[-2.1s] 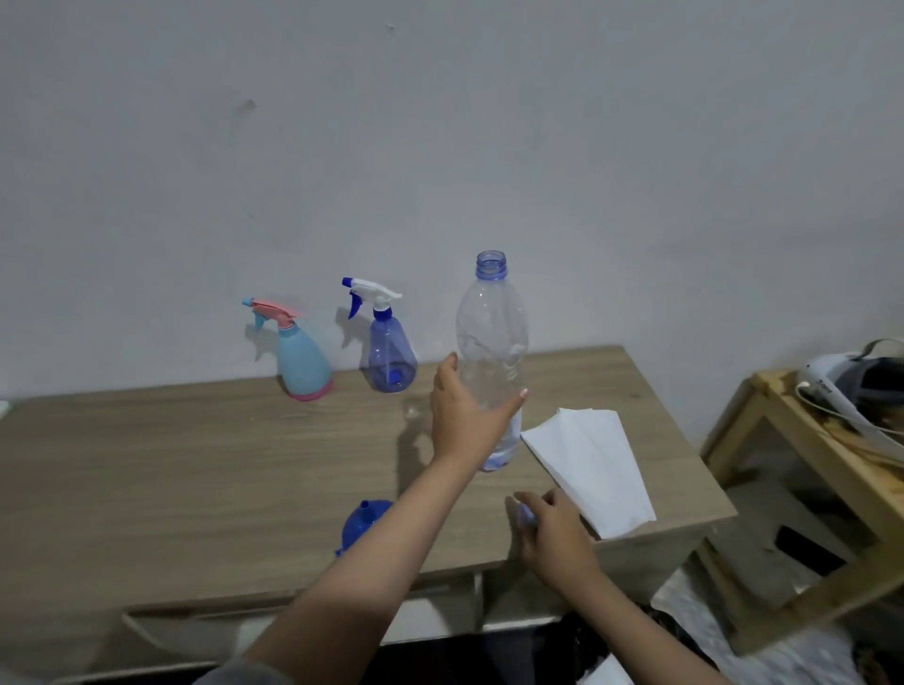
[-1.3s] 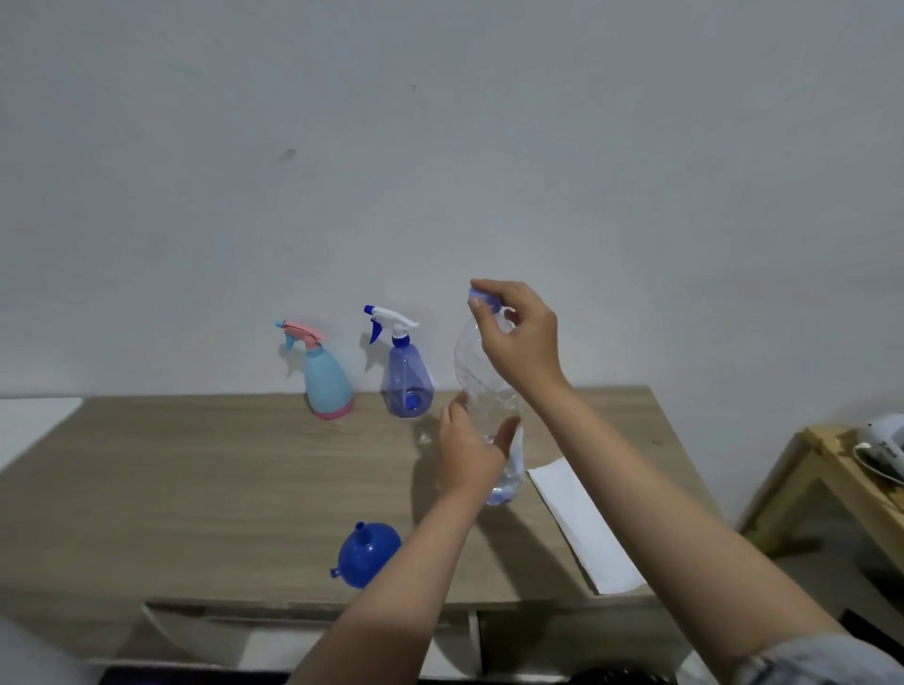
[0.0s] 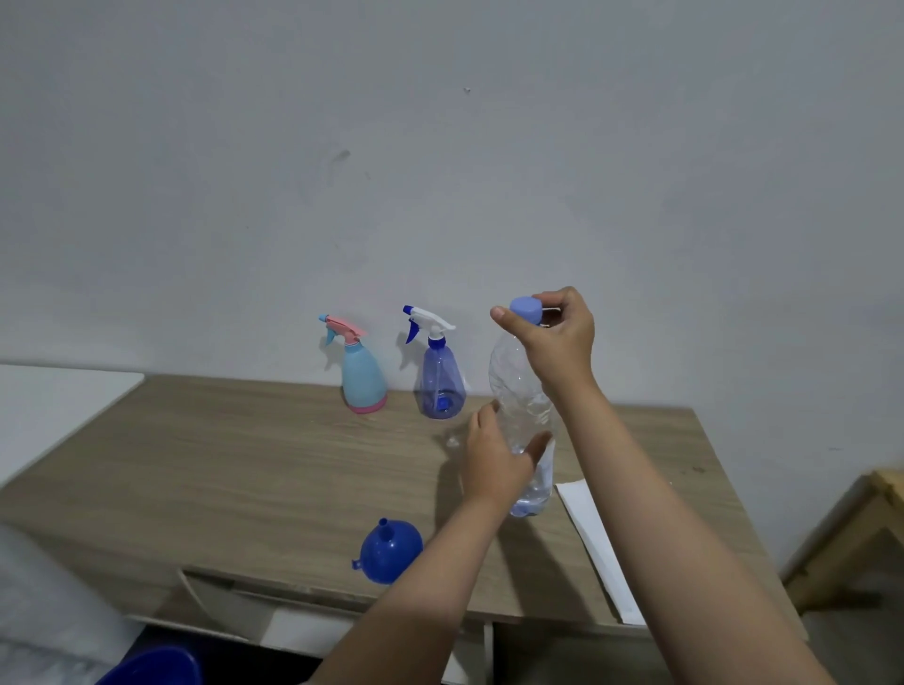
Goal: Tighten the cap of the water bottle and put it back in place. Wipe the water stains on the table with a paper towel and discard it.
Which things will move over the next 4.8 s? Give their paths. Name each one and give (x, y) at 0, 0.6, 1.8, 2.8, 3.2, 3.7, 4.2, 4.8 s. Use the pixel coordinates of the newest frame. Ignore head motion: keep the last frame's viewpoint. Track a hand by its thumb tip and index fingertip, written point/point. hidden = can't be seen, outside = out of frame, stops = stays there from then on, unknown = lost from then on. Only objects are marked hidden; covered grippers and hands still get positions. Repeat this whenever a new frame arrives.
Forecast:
clear plastic water bottle: (523, 407) (525, 404) (582, 326) (575, 330) stops
blue bottle cap: (525, 309) (524, 309) (587, 248) stops
blue funnel: (390, 549) (400, 541) (510, 411) (499, 406) stops
white paper towel: (596, 544) (596, 544) (596, 544) (596, 544) (637, 553) (649, 535) (677, 494) (699, 484)
left hand: (552, 429)/(498, 400) (433, 536)/(369, 491) (513, 423)/(497, 397) (620, 520)/(638, 495) (640, 525)/(656, 530) (635, 498)/(644, 502) (658, 428)/(662, 430) (667, 404)/(675, 407)
right hand: (495, 309)/(529, 305) (493, 456)/(541, 408) (549, 384)/(596, 355) (651, 593)/(663, 587) (652, 582)/(666, 583) (669, 553)/(676, 560) (712, 489)/(711, 493) (740, 463)/(736, 470)

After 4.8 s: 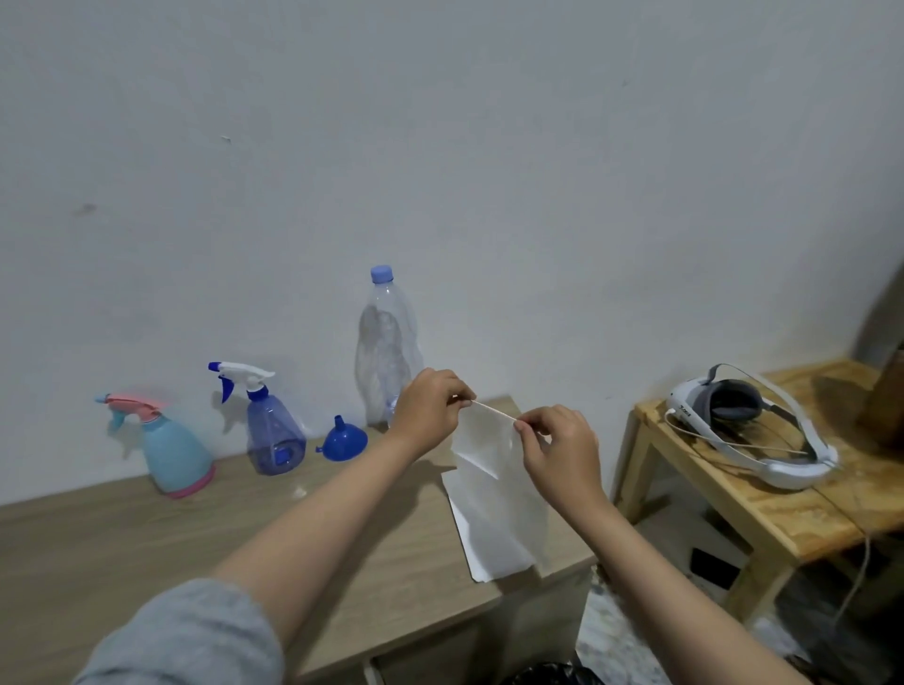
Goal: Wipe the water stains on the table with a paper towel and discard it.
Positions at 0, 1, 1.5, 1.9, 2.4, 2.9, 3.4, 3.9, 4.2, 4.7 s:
white paper towel: (494, 455) (457, 475) (481, 454) (491, 453) (452, 439) (253, 481) outside outside (12, 684) (173, 615)
white paper towel: hidden (498, 545) (505, 536) (479, 536) stops
left hand: (466, 396)/(474, 397) (416, 433)/(426, 436) (451, 401)/(462, 402) (453, 401)/(463, 401) (423, 404)/(434, 403) (196, 479)/(209, 479) outside outside outside (114, 610)/(147, 566)
right hand: (522, 428)/(520, 435) (479, 446)/(478, 453) (503, 448)/(501, 449) (498, 445)/(507, 446) (477, 433)/(476, 436) (236, 521)/(232, 520) outside outside outside (108, 636)/(155, 579)

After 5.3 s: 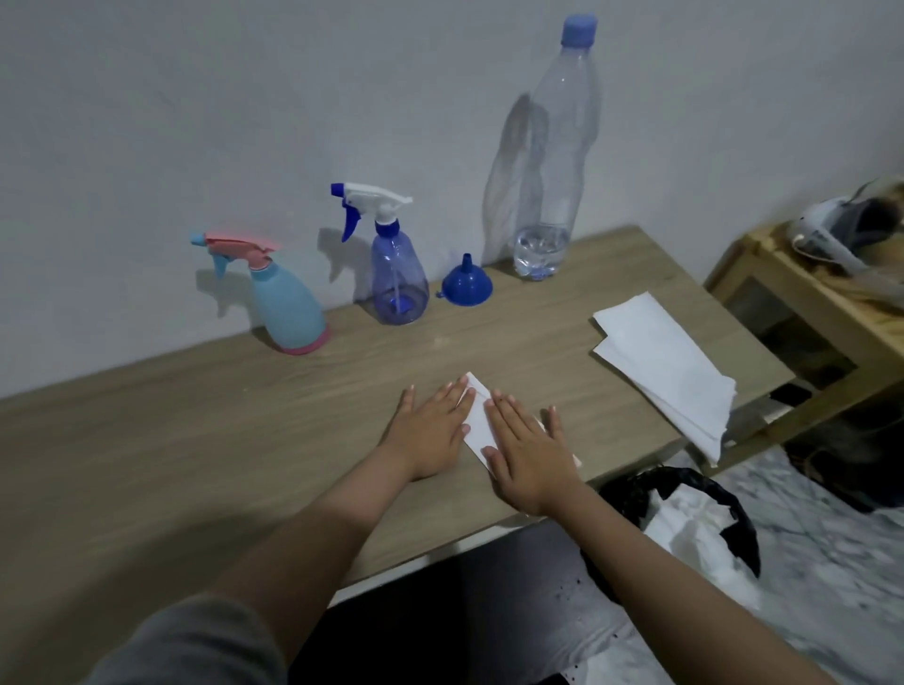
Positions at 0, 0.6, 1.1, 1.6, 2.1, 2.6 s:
white paper towel: (494, 427) (526, 368) (458, 370) (389, 450) (333, 531) (509, 575)
left hand: (465, 422)/(472, 385) (505, 360)/(508, 329) (434, 371)/(430, 341) (363, 455)/(360, 416) (310, 556)/(303, 507) (493, 595)/(490, 596)
right hand: (490, 443)/(492, 399) (526, 370)/(527, 334) (457, 378)/(453, 343) (388, 469)/(388, 419) (335, 569)/(331, 508) (547, 580)/(531, 575)

